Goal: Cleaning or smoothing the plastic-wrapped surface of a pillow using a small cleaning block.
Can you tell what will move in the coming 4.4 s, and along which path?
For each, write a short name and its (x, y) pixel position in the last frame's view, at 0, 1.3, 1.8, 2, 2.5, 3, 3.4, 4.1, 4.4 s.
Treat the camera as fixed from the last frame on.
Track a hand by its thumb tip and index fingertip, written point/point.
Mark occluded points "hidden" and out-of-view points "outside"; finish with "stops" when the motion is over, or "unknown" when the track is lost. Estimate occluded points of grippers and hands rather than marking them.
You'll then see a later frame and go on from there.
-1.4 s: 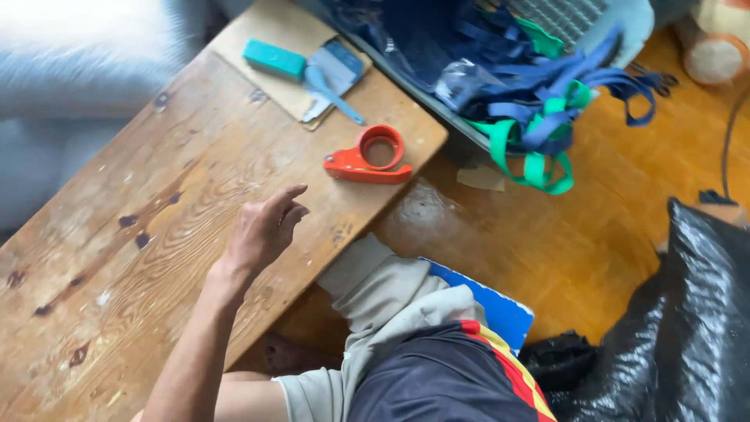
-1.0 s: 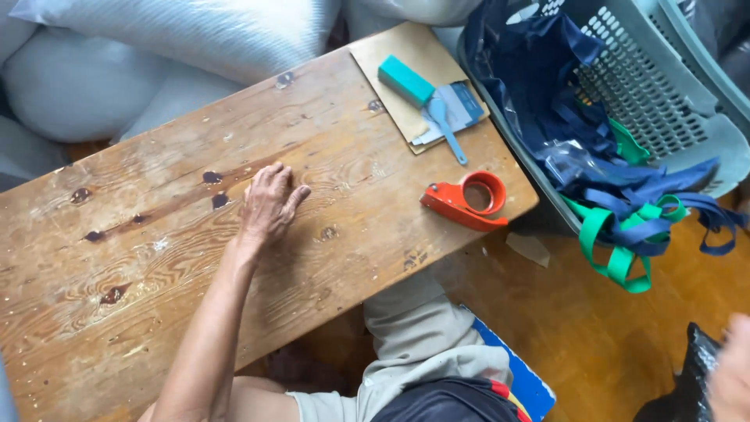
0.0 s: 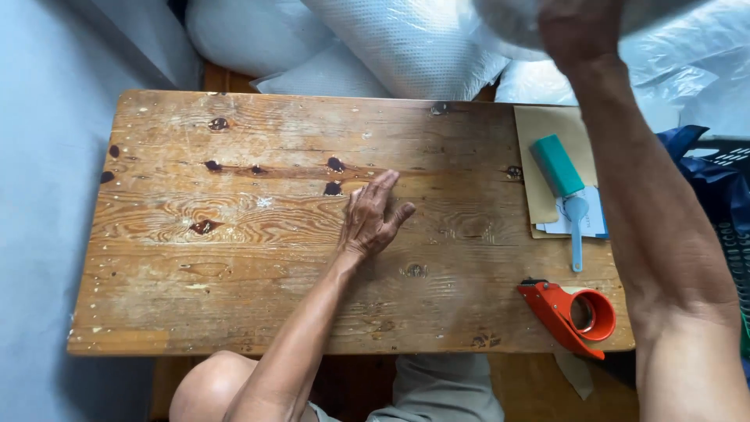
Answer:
plastic-wrapped white pillow: (639, 14) (289, 239) (319, 228) (341, 221) (340, 219) (319, 240) (309, 242) (309, 246) (307, 250)
teal cleaning brush block: (558, 165) (558, 165) (558, 165) (558, 165) (558, 165) (558, 129) (234, 119) (455, 77) (439, 46)
red-orange tape dispenser: (568, 315) (568, 315) (570, 306) (579, 305) (630, 308) (579, 389) stops
left hand: (415, 209)/(398, 177) (170, 241)/(137, 222) (200, 229)/(144, 206) (293, 207)/(232, 154) (334, 236)/(280, 165) (352, 268)/(290, 193) (367, 285)/(299, 226) stops
right hand: (540, 6)/outside (421, 206)/(461, 162) (543, 301)/(570, 292) (567, 317)/(585, 315) (586, 269)/(620, 266) (553, 142)/(572, 130) (263, 125)/(268, 109) (473, 88)/(466, 70) (444, 71)/(453, 42)

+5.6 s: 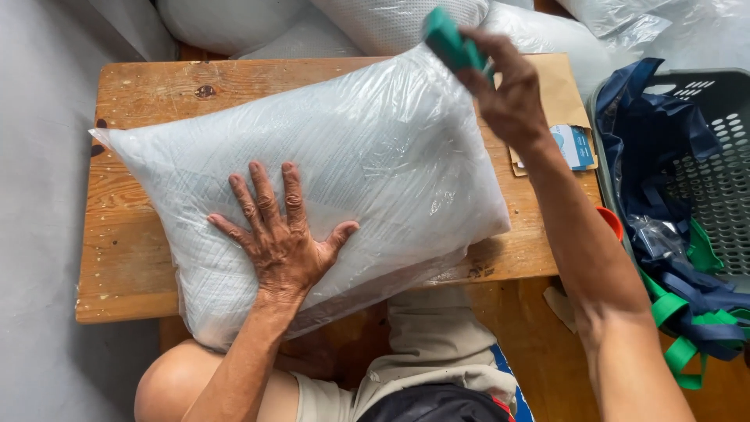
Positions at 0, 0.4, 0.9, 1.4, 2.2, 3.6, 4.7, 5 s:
plastic-wrapped white pillow: (322, 193) (319, 187) (324, 184) (329, 182) (360, 176) (353, 183) (344, 191) (327, 188)
teal cleaning brush block: (454, 43) (457, 168) (405, 47) (472, 131) (494, 79) (483, 245) (291, 232) (457, 140)
right hand: (451, 93)/(449, 56) (471, 176)/(457, 139) (427, 44)/(420, 20) (483, 150)/(470, 115) (498, 107)/(499, 71) (442, 274)/(473, 240) (317, 243)/(317, 208) (435, 168)/(447, 131)

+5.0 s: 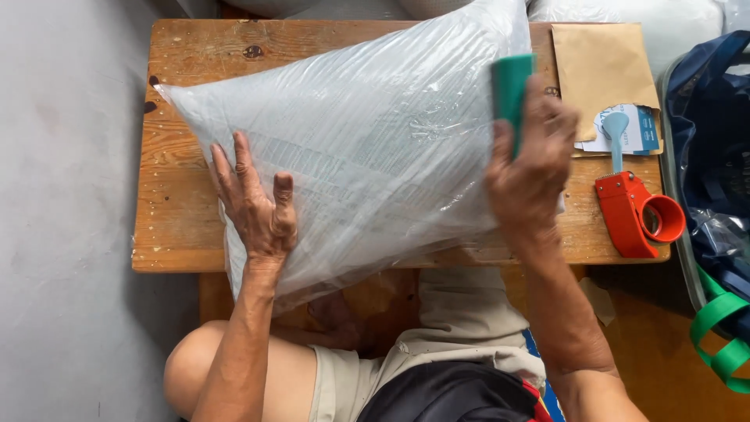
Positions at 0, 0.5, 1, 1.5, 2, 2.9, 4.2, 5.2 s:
plastic-wrapped white pillow: (369, 147) (372, 144) (364, 156) (346, 167) (345, 167) (344, 167) (372, 164) (369, 149)
teal cleaning brush block: (511, 96) (305, 162) (347, 96) outside (311, 18) outside (561, 222) (382, 271)
left hand: (288, 177)/(242, 135) (269, 199)/(238, 146) (283, 201)/(237, 151) (280, 206)/(228, 156) (290, 205)/(230, 160) (305, 207)/(231, 161) (312, 187)/(238, 151) (314, 174)/(258, 135)
right hand: (481, 130)/(501, 89) (337, 176)/(325, 137) (363, 116)/(371, 83) (450, 4)/outside (318, 31)/(328, 26) outside (550, 241)/(554, 201) (388, 280)/(385, 251)

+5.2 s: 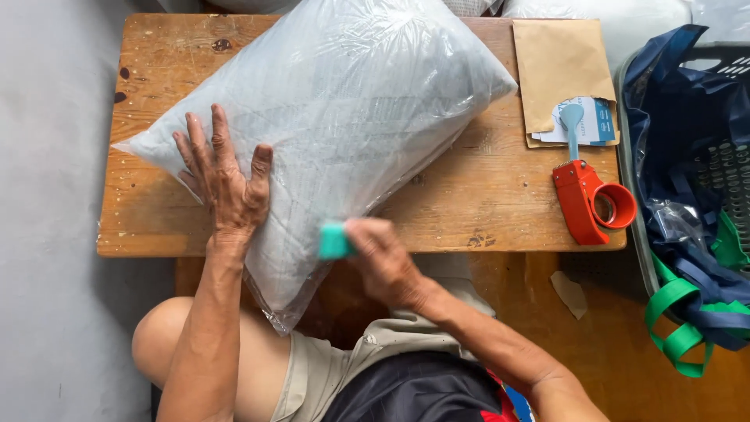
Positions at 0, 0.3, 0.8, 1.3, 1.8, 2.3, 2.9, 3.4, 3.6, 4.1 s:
plastic-wrapped white pillow: (328, 123) (326, 129) (327, 136) (317, 127) (327, 127) (336, 130) (324, 138) (307, 141) (321, 130) (302, 129)
teal cleaning brush block: (340, 240) (460, 127) (465, 86) (343, 152) (278, 256) (284, 168) (261, 135) (269, 41) (207, 231) (215, 134)
left hand: (272, 144)/(219, 106) (265, 145)/(220, 111) (223, 162)/(181, 138) (210, 173)/(178, 186) (198, 203)/(195, 200) (270, 231)/(229, 230) (302, 240)/(240, 238) (319, 231)/(236, 235) (340, 224)/(256, 236) (327, 230)/(240, 236)
right hand: (346, 250)/(341, 220) (442, 148)/(469, 120) (444, 120)/(456, 86) (357, 185)/(339, 156) (308, 240)/(278, 222) (323, 163)/(298, 138) (300, 130)/(277, 113) (284, 56)/(285, 42) (235, 200)/(202, 183) (242, 111)/(242, 107)

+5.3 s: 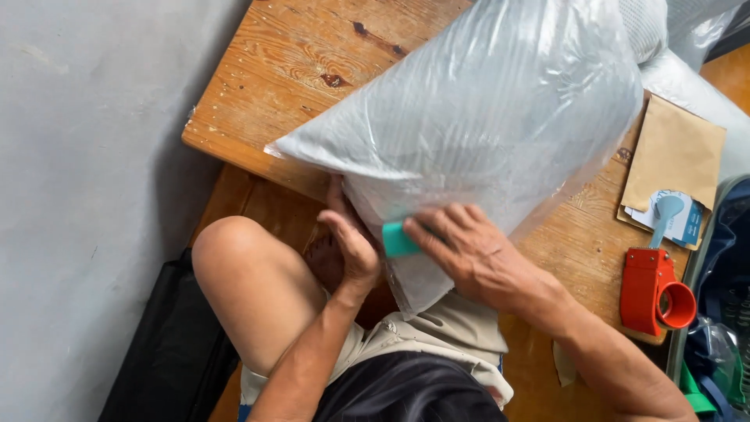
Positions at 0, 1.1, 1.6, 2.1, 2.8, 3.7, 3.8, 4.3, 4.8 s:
plastic-wrapped white pillow: (475, 129) (493, 124) (472, 128) (468, 123) (473, 110) (529, 98) (525, 103) (516, 102) (512, 104)
teal cleaning brush block: (402, 238) (369, 206) (498, 190) (536, 210) (426, 286) (540, 219) (497, 252) (516, 245) (549, 143)
left hand: (326, 224)/(336, 174) (463, 68)/(478, 81) (480, 160)/(480, 68) (470, 149)/(470, 62) (419, 72)/(373, 17) (547, 146)/(559, 97) (544, 144)/(557, 97) (529, 139)/(544, 88) (516, 123)/(543, 93)
right hand: (437, 231)/(406, 209) (395, 219)/(385, 193) (485, 226)/(499, 192) (508, 246)/(531, 209) (425, 314)/(432, 272) (541, 236)/(584, 210) (509, 264)/(535, 233) (527, 257)/(547, 228) (562, 161)/(563, 125)

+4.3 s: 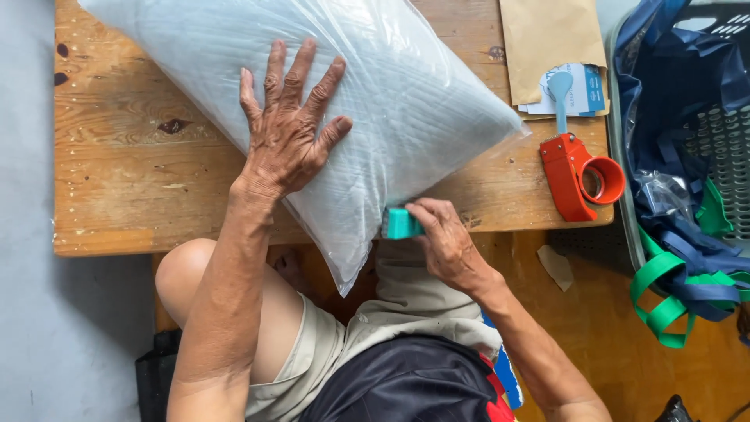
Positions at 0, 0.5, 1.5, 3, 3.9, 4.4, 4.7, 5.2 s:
plastic-wrapped white pillow: (319, 94) (319, 96) (345, 111) (308, 111) (325, 108) (328, 105) (329, 111) (323, 92)
teal cleaning brush block: (403, 223) (368, 118) (294, 326) (321, 30) (355, 38) (372, 234) (469, 164) (395, 217)
left hand: (350, 123)/(341, 64) (333, 112)/(343, 70) (350, 96)/(353, 61) (238, 98)/(221, 25) (339, 101)/(322, 44) (329, 97)/(335, 63) (365, 126)/(332, 54) (397, 160)/(362, 60)
right hand: (424, 225)/(416, 196) (393, 127)/(366, 97) (321, 328)/(285, 306) (346, 52)/(315, 4) (380, 69)/(353, 29) (386, 236)/(377, 213) (442, 201)/(464, 163) (393, 233)/(405, 203)

